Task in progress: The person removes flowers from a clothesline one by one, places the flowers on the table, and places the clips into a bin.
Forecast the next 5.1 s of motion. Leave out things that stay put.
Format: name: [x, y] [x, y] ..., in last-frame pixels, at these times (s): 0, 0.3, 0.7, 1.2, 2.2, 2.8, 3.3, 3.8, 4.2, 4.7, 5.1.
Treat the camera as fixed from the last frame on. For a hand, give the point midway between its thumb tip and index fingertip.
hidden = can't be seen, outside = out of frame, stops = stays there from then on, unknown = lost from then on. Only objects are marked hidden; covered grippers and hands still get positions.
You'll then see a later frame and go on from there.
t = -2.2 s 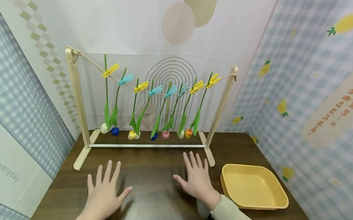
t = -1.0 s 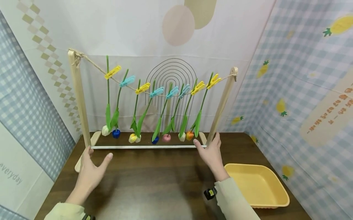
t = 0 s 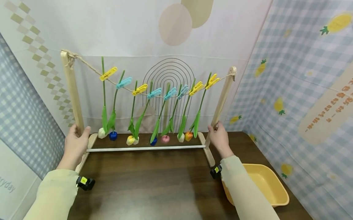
yellow clothespin: [212, 81] [212, 82] [214, 84] [215, 87] stops
left hand: [86, 124] [86, 123] [80, 121] [77, 126] [78, 126] [79, 126] [79, 127] [78, 128] [83, 148] [116, 163] [150, 164]
right hand: [212, 126] [214, 126] [215, 127] [216, 133] [215, 133] [216, 133] [216, 133] [215, 135] [212, 147] [208, 143] [215, 128]

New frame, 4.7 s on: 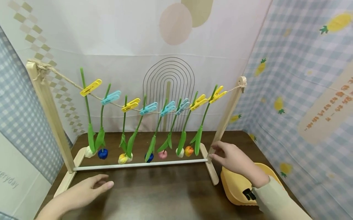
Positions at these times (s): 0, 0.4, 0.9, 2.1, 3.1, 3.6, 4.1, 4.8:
orange tulip: [200, 129] [200, 129] [200, 129] [204, 128] [202, 129] [193, 141] [175, 155] [140, 189]
yellow clothespin: [217, 94] [217, 94] [217, 94] [216, 95] [215, 100] [220, 99] [223, 111] [228, 146]
left hand: [111, 179] [149, 178] [196, 145] [210, 118] [209, 118] [203, 128] [191, 145] [170, 181]
right hand: [211, 151] [218, 137] [228, 112] [220, 90] [221, 99] [227, 99] [228, 112] [231, 147]

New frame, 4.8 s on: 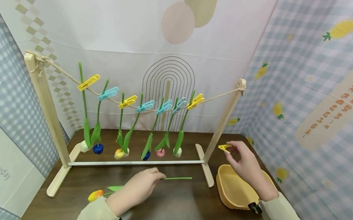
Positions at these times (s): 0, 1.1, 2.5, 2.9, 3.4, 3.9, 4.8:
orange tulip: [135, 185] [118, 199] [115, 200] [116, 201] stops
yellow clothespin: [224, 147] [231, 172] [233, 177] [233, 177] [231, 185] stops
left hand: [165, 178] [146, 195] [140, 196] [142, 196] [160, 186] [167, 169] [189, 135]
right hand: [227, 148] [232, 172] [232, 176] [232, 176] [229, 164] [219, 139] [203, 107]

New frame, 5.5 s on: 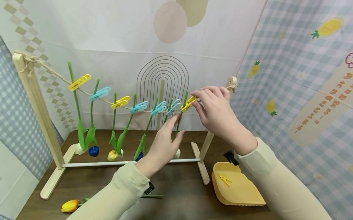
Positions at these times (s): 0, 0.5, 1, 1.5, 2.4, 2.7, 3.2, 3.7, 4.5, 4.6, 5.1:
white tulip: [178, 129] [181, 131] [181, 132] [179, 135] [166, 145] [159, 152] [142, 166] [127, 184] [117, 200] [117, 201] [114, 204]
yellow clothespin: [189, 103] [189, 106] [189, 109] [192, 101] [198, 112] [199, 118] [201, 130] [207, 146] [218, 160] [219, 161] [223, 169]
left hand: [183, 122] [183, 122] [183, 122] [182, 124] [175, 136] [172, 143] [163, 157] [153, 176] [147, 196] [147, 197] [146, 203]
right hand: [194, 99] [194, 102] [194, 108] [199, 102] [203, 113] [202, 119] [204, 131] [210, 147] [221, 160] [222, 162] [225, 168]

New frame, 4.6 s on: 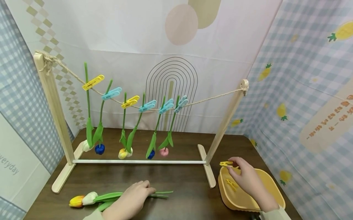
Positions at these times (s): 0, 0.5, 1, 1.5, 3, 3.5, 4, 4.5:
white tulip: [125, 196] [123, 198] [120, 204] [118, 205] [125, 207] stops
yellow clothespin: [226, 164] [229, 171] [231, 175] [239, 178] [242, 187] stops
left hand: [153, 194] [152, 200] [150, 203] [149, 205] [161, 192] [162, 174] [167, 158] [171, 144]
right hand: [228, 164] [232, 171] [232, 174] [239, 177] [239, 170] [229, 149] [213, 131] [200, 114]

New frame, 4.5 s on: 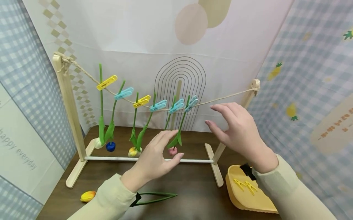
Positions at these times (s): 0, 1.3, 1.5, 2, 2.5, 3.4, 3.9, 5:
pink tulip: [180, 131] [180, 131] [181, 130] [183, 135] [182, 135] [179, 139] [173, 145] [133, 175]
blue clothespin: [191, 104] [191, 103] [190, 104] [191, 107] [192, 107] [198, 100] [202, 102] [213, 145]
left hand: [181, 143] [188, 123] [187, 121] [187, 122] [186, 123] [186, 129] [184, 134] [162, 170]
right hand: [210, 114] [195, 98] [195, 97] [194, 101] [194, 103] [205, 102] [209, 104] [219, 146]

